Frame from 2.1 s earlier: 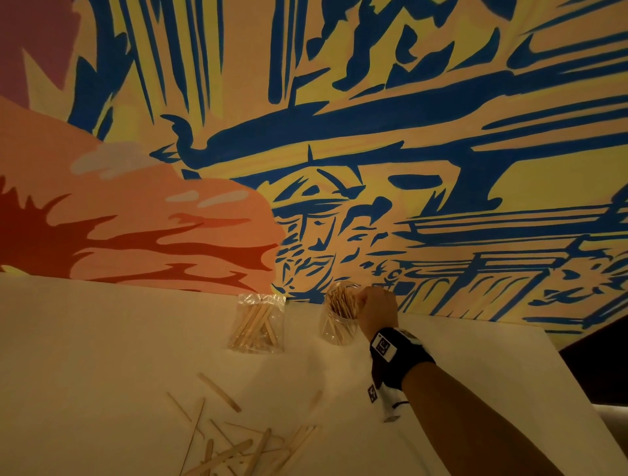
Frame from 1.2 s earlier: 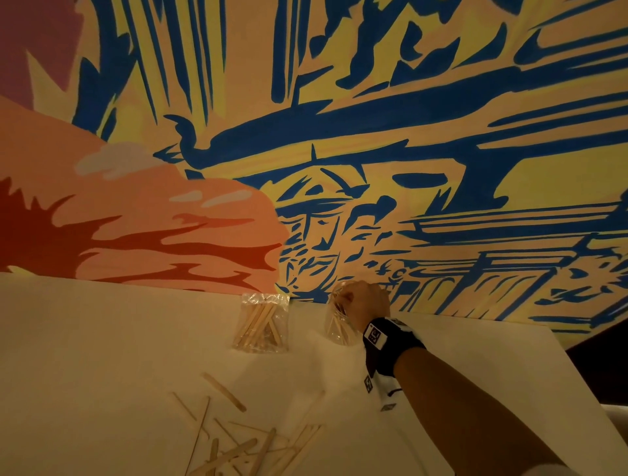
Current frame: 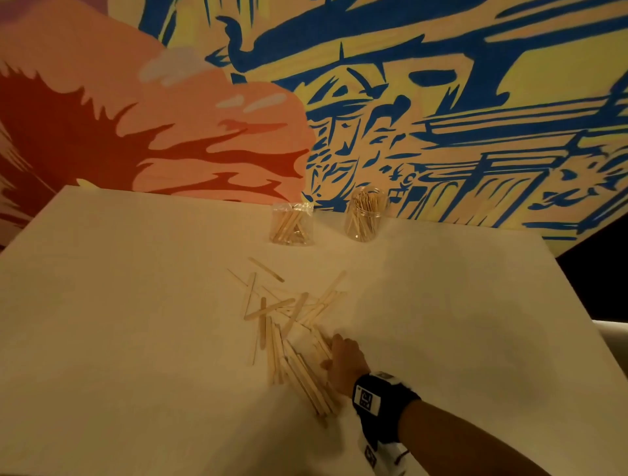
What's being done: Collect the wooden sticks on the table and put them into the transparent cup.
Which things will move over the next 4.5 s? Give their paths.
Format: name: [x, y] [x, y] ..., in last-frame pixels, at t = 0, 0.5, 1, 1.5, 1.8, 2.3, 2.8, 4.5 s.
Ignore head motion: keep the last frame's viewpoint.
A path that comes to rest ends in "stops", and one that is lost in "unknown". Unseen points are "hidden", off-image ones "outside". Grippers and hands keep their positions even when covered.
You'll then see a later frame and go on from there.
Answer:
bunch of wooden sticks: hidden hidden hidden hidden [299, 311] [315, 310] [328, 288] [313, 285]

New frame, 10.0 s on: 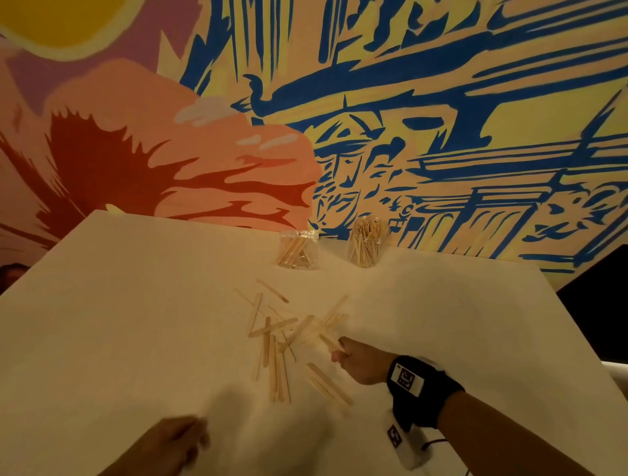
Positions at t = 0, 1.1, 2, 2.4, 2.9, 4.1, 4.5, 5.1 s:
bunch of wooden sticks: hidden [305, 317] [321, 310] [331, 297] [332, 280] [341, 260] hidden hidden

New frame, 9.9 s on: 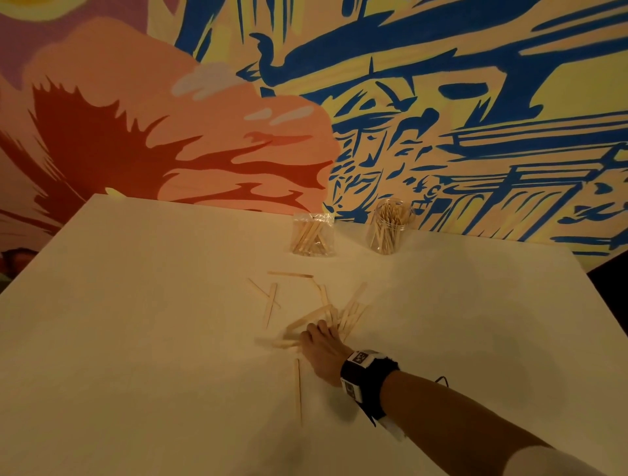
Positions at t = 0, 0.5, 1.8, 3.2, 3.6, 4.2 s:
bunch of wooden sticks: hidden hidden [367, 282] [357, 289] [351, 287] hidden

